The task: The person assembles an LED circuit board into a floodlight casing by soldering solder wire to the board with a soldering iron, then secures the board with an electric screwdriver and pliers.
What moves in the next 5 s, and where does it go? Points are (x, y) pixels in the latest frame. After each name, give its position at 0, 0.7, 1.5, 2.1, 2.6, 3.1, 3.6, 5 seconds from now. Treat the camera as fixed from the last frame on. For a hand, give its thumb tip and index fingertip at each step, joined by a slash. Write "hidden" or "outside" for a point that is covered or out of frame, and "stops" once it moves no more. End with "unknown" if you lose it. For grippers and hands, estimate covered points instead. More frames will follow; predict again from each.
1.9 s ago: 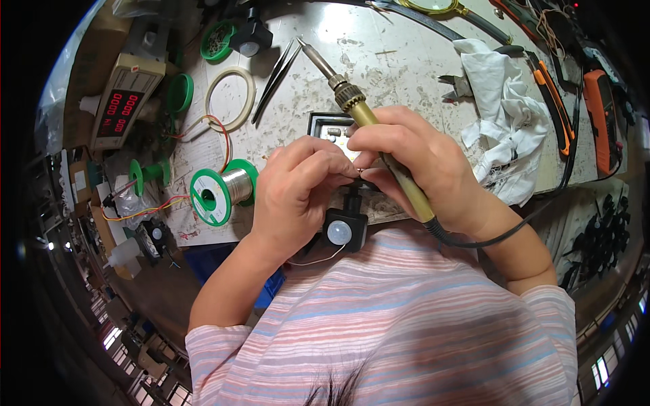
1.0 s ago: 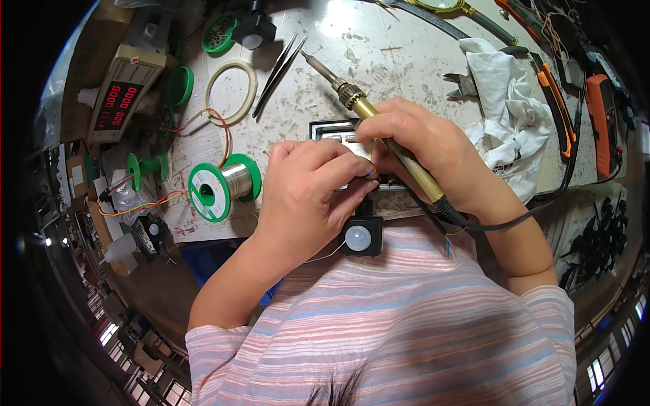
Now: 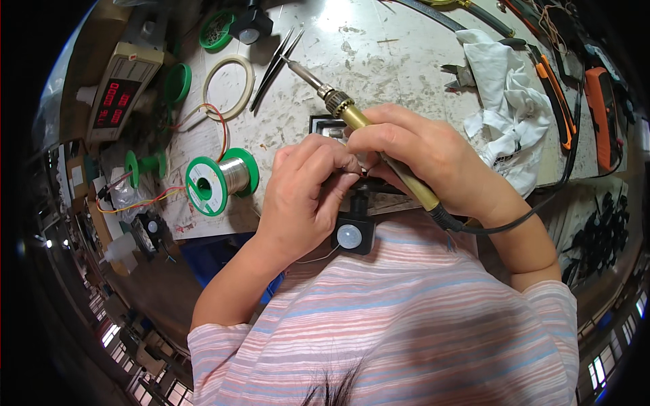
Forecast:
soldering iron with olive-gold handle: (365, 129) (370, 121) (364, 134) (374, 134) (373, 137) (472, 125) (476, 183) (473, 191)
left hand: (349, 180)/(350, 170) (337, 162)/(345, 147) (342, 182)/(350, 164) (352, 176)/(346, 166) stops
right hand: (379, 167)/(355, 145) (379, 162)/(359, 136) (374, 168)/(357, 154) (389, 176)/(367, 158) (393, 185)/(371, 167) (486, 184)/(474, 120) (477, 191)/(468, 173) (475, 214)/(470, 185)

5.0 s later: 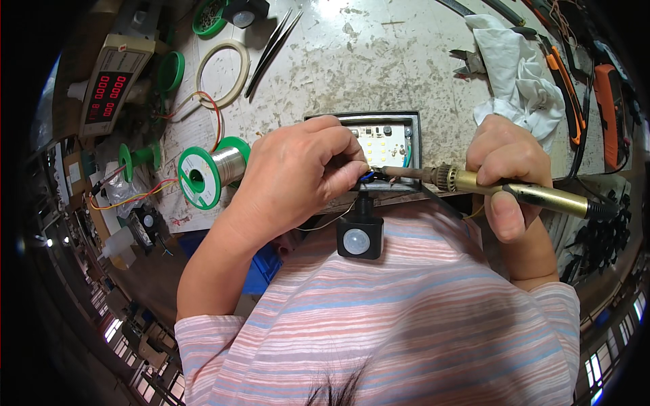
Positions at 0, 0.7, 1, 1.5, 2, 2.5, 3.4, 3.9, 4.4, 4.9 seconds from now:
soldering iron with olive-gold handle: (485, 185) (499, 170) (474, 144) (435, 124) (477, 120) (504, 175) (499, 170) (497, 170) (505, 170) (491, 126)
left hand: (353, 169)/(345, 157) (349, 169)/(347, 157) (348, 183)/(344, 172) (370, 177)/(361, 166) stops
right hand: (487, 210)/(482, 178) (522, 209)/(508, 162) (465, 210)/(467, 153) (409, 208)/(425, 157) (455, 191)/(465, 130) (514, 203)/(504, 167) (488, 192)/(483, 162) (487, 193)/(484, 164) (502, 194)/(495, 162) (476, 197)/(474, 147)

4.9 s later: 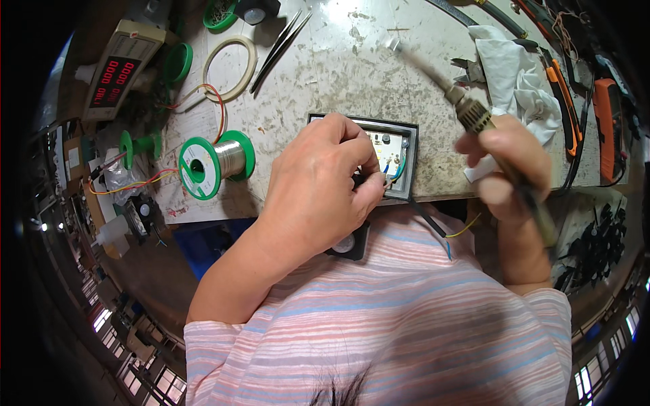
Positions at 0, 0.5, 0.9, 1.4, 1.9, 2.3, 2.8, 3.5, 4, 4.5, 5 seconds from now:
soldering iron with olive-gold handle: (487, 132) (424, 135) (410, 127) (426, 143) (490, 174) (481, 187) (479, 185) (477, 187) (482, 186) stops
black floodlight casing with LED board and motion sensor: (363, 157) (359, 148) (371, 103) (372, 109) stops
left hand: (369, 177)/(360, 167) (348, 209)/(340, 182) (351, 192)/(342, 164) (356, 172)/(362, 149) (354, 175)/(366, 151) stops
right hand: (470, 199)/(470, 151) (407, 181)/(409, 147) (374, 159)/(387, 132) (385, 170)/(401, 154) (476, 206)/(477, 152) (471, 192)/(476, 177) (470, 191)/(473, 175) (468, 193)/(472, 177) (476, 190)/(480, 174) (471, 191)/(474, 173) (477, 192)/(479, 174)

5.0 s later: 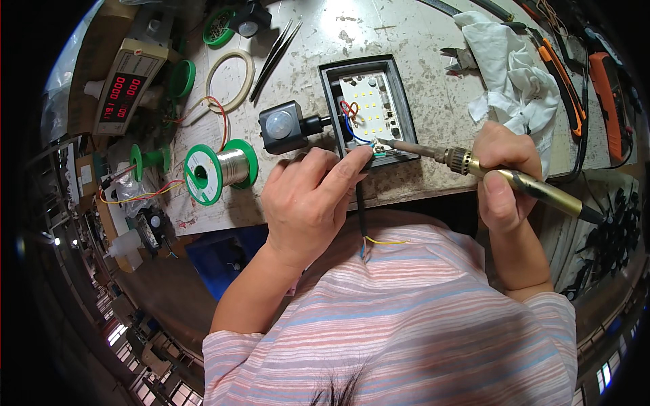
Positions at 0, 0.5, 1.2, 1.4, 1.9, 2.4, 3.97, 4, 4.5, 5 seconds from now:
soldering iron with olive-gold handle: (487, 171) (452, 133) (382, 129) (329, 100) (326, 98) (357, 106) (448, 95) (457, 106) (460, 153) (454, 148)
black floodlight casing with LED board and motion sensor: (368, 111) (368, 111) (366, 119) (361, 120) (366, 118) (372, 124) stops
left hand: (353, 174)/(368, 148) (348, 172)/(364, 148) (341, 168)/(319, 142) (341, 168)/(319, 143) (341, 168)/(308, 140) (332, 163)/(319, 147) (315, 175)/(340, 133) (318, 174)/(341, 133) stops
right hand: (481, 180)/(481, 161) (424, 173)/(425, 142) (362, 167)/(349, 146) (331, 143)/(305, 113) (330, 137)/(298, 109) (338, 131)/(324, 98) (397, 111)/(408, 63) (411, 122)/(428, 69) (447, 157)/(451, 141) (444, 153)/(445, 137)

